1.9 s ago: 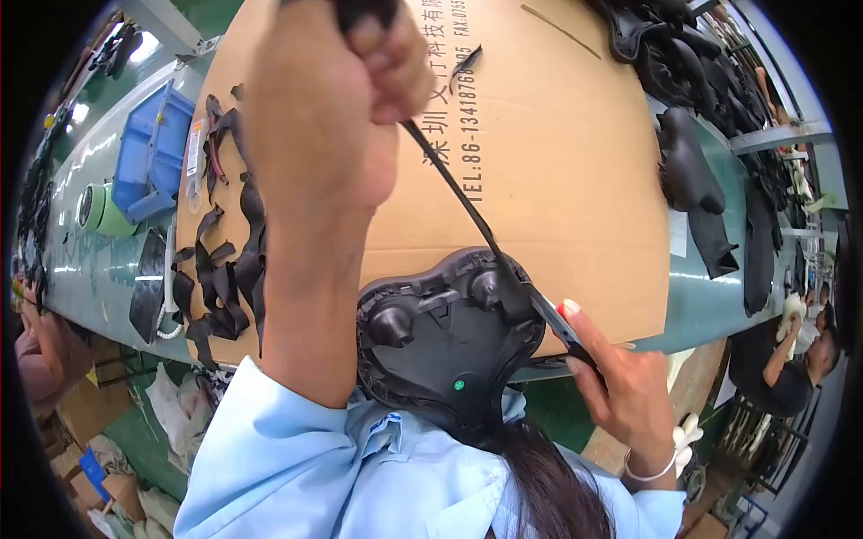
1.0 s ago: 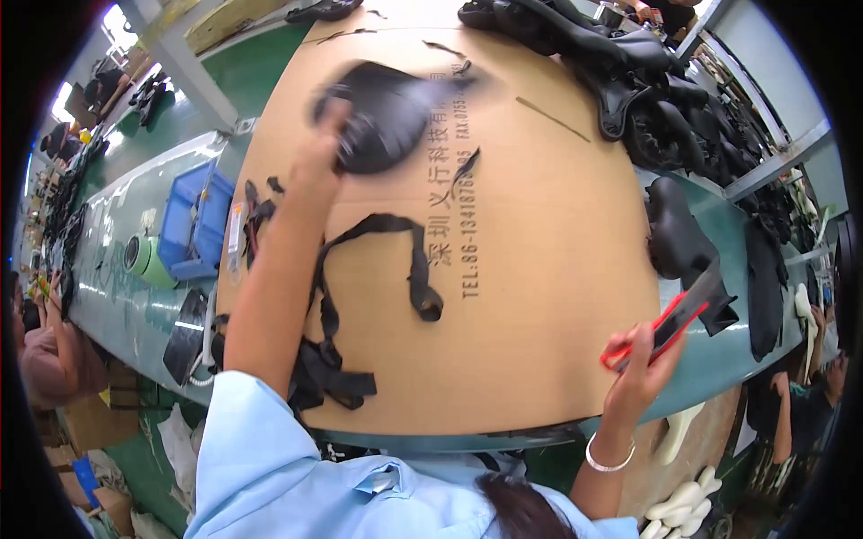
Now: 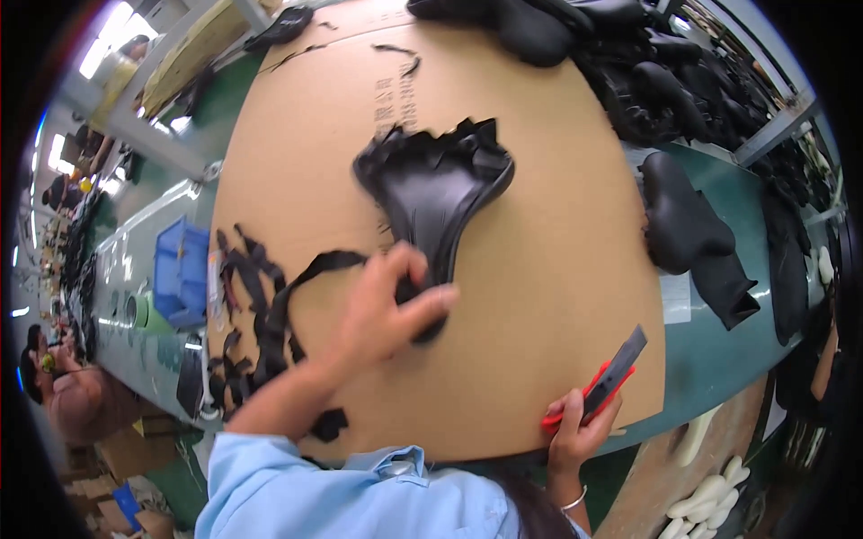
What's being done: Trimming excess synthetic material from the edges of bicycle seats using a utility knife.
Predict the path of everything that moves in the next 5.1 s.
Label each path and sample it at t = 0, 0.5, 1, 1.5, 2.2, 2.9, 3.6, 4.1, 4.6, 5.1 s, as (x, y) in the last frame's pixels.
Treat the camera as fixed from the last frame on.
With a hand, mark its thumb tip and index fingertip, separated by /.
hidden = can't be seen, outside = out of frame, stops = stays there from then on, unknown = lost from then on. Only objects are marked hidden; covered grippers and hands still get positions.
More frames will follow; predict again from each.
red utility knife: (599, 388) (456, 339) (473, 369) (499, 423) (536, 482) (508, 448) (508, 450) (473, 493) (493, 312) (541, 394)
black bicycle seat: (434, 202) (321, 422) (355, 398) (370, 396) (364, 432) (391, 395) (413, 406) (369, 448) (373, 443) (370, 389)
left hand: (448, 298)/(414, 280) (398, 367)/(390, 369) (455, 376)/(438, 374) (442, 390)/(429, 393) (389, 392)/(396, 393) (437, 405)/(436, 395) (490, 388)/(481, 378) (478, 361)/(470, 360) (384, 390)/(368, 391) (455, 392)/(431, 408)
right hand: (574, 391)/(598, 370) (445, 380)/(471, 328) (456, 402)/(477, 372) (506, 432)/(491, 402) (531, 500)/(547, 472) (531, 463)/(493, 447) (507, 458)/(511, 412) (474, 514)/(486, 458) (480, 340)/(493, 313) (531, 419)/(545, 386)

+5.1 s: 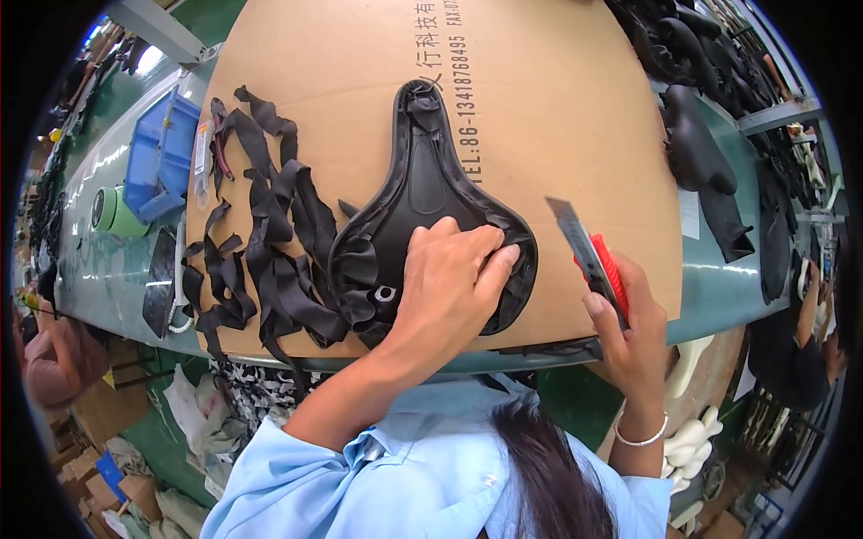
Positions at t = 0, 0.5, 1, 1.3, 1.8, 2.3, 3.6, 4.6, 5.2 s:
red utility knife: (595, 265) (560, 298) (546, 329) (564, 242) (554, 224) (534, 301) (576, 260) (613, 178) (626, 290)
black bicycle seat: (429, 229) (427, 226) (427, 232) (430, 187) (437, 188) (510, 168) (459, 326) (468, 244) hidden
long black trim strip: hidden (511, 269) (470, 243) (522, 194) (515, 160) (426, 63) (425, 200) (291, 143) (291, 143)
left hand: (513, 252)/(480, 275) (490, 252)/(472, 278) (433, 220)/(434, 241) (514, 219)/(491, 229) (520, 134)/(500, 155) outside/(398, 71) (413, 159)/(442, 206) (441, 176)/(438, 162) (597, 21)/(579, 27)
right hand: (586, 292)/(597, 257) (579, 340)/(567, 284) (543, 371)/(563, 313) (586, 279)/(586, 220) (557, 266)/(563, 199) (522, 329)/(554, 274) (593, 279)/(566, 227) (573, 209)/(615, 163) (611, 285)/(622, 274)

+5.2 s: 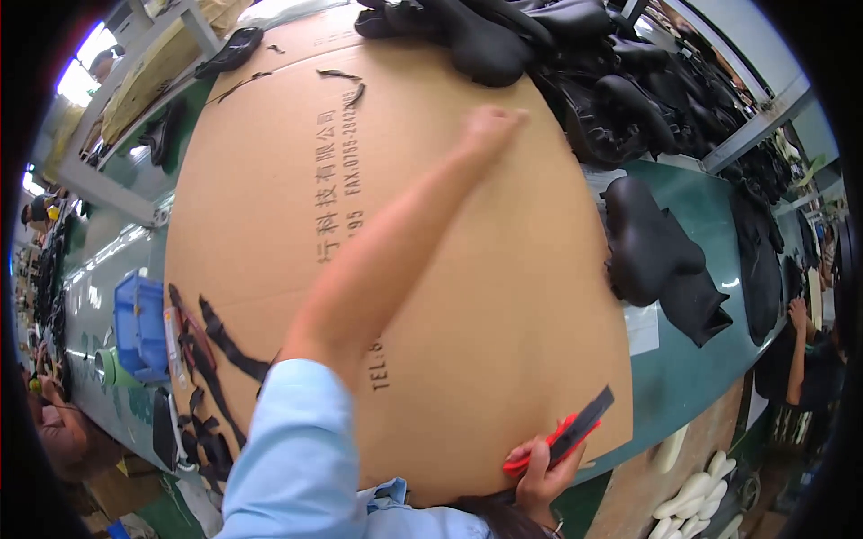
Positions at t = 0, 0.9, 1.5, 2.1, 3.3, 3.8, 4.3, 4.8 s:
red utility knife: (564, 437) (539, 418) (450, 458) (457, 456) (442, 492) (541, 493) (442, 512) (451, 475)
black bicycle seat: hidden (374, 413) (348, 414) (341, 426) (362, 420) (364, 425) (386, 427) (363, 439)
left hand: (525, 118)/(510, 128) (390, 384)/(414, 371) (396, 433)/(381, 439) (388, 455)/(371, 459) (380, 454)/(380, 444) (404, 456)/(398, 449) (439, 438)/(434, 430) (331, 369)/(335, 345)
right hand: (542, 439)/(564, 416) (517, 433)/(540, 403) (454, 470)/(456, 439) (465, 477)/(453, 438) (464, 511)/(442, 496) (539, 510)/(542, 480) (439, 520)/(450, 473) (439, 484)/(449, 453)

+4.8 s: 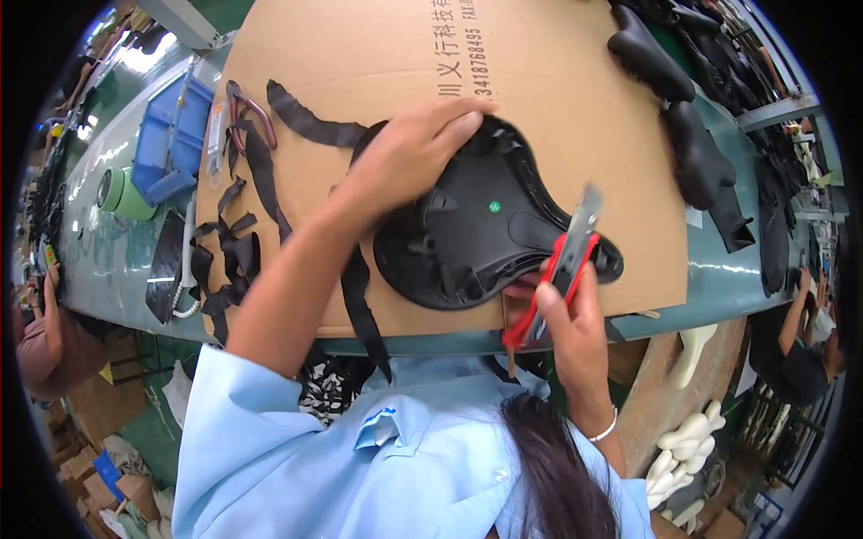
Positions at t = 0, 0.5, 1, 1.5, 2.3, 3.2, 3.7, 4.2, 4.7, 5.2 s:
red utility knife: (560, 276) (615, 247) (579, 299) (576, 310) (566, 292) (540, 309) (596, 246) (590, 337) (609, 229) (646, 272)
black bicycle seat: (472, 216) (521, 183) (496, 199) (463, 218) (499, 195) (473, 161) (517, 267) (512, 294) (531, 256) hidden
long black trim strip: hidden hidden (537, 283) (519, 239) (577, 125) (501, 110) (495, 162) (386, 76) (369, 125) (369, 125)
left hand: (472, 112)/(468, 102) (540, 259)/(516, 243) (528, 268)/(507, 277) (491, 221)/(477, 258) (598, 74)/(591, 113) (504, 48)/(497, 62) (513, 121)/(523, 199) outside/(325, 7) (466, 215)/(442, 189) outside
right hand: (551, 283)/(553, 255) (597, 271)/(613, 228) (590, 339)/(577, 279) (584, 348)/(594, 291) (553, 317)/(584, 265) (535, 332)/(554, 279) (612, 270)/(593, 215) (585, 370)/(608, 310) (559, 260)/(604, 214) (625, 267)/(640, 252)

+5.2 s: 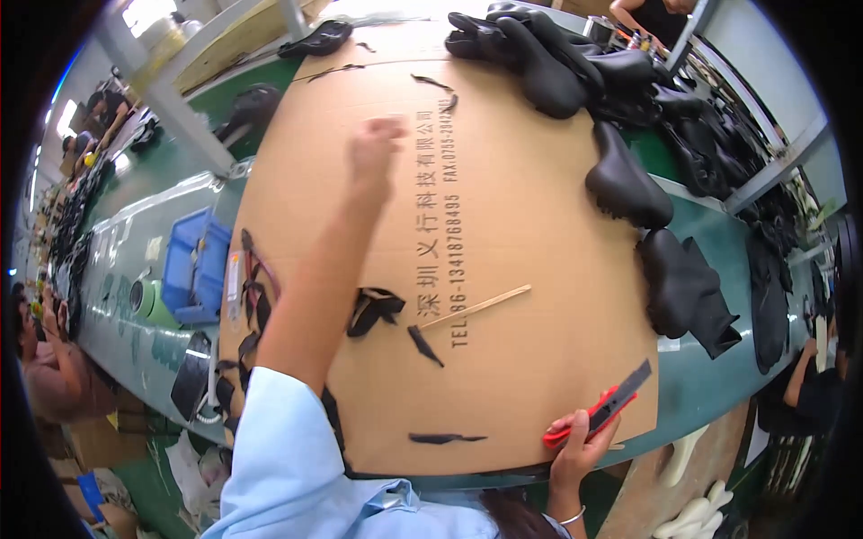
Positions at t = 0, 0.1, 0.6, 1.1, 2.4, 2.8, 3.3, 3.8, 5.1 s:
red utility knife: (603, 408) (599, 410) (597, 409) (591, 388) (519, 378) (545, 395) (536, 444) (543, 480) (570, 427)
black bicycle seat: (623, 182) (623, 182) (578, 131) (474, 369) (440, 348) (438, 354) (434, 360) (448, 375) (450, 357)
left hand: (399, 117)/(396, 122) (550, 173)/(528, 126) (550, 135)/(530, 111) (438, 335)/(429, 329) (478, 358)/(468, 360) (474, 371)/(461, 373) (474, 379)/(467, 376) (414, 333)/(424, 340) (465, 398)/(453, 389)
right hand: (580, 409)/(600, 389) (578, 411)/(597, 395) (575, 413)/(595, 395) (557, 408)/(585, 380) (526, 402)/(527, 360) (547, 412)/(554, 369) (548, 465)/(543, 426) (531, 494)/(559, 467) (588, 457)/(558, 432)

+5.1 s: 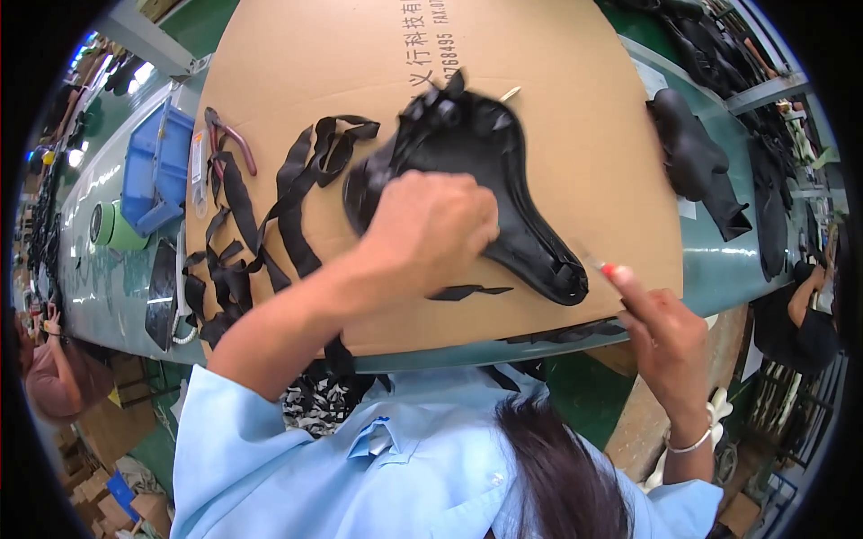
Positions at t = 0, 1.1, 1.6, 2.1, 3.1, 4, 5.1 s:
red utility knife: (614, 276) (564, 206) (596, 267) (549, 310) (546, 216) (522, 296) (570, 347)
black bicycle seat: (465, 189) (456, 208) (428, 212) (432, 212) (412, 193) (418, 169) (469, 312)
long black trim strip: hidden hidden (512, 245) (497, 237) (506, 125) (477, 127) (332, 126)
left hand: (489, 235)/(472, 228) (395, 145)/(384, 136) (512, 239)/(491, 236) (475, 207)/(469, 224) (534, 138)/(501, 140) (466, 80)/(450, 86) (103, 70)/(118, 113)
right hand: (632, 319)/(603, 279) (547, 212)/(553, 185) (598, 281)/(622, 227) (547, 354)/(567, 290) (544, 245)/(552, 186) (518, 316)/(538, 259) (560, 380)/(585, 322)

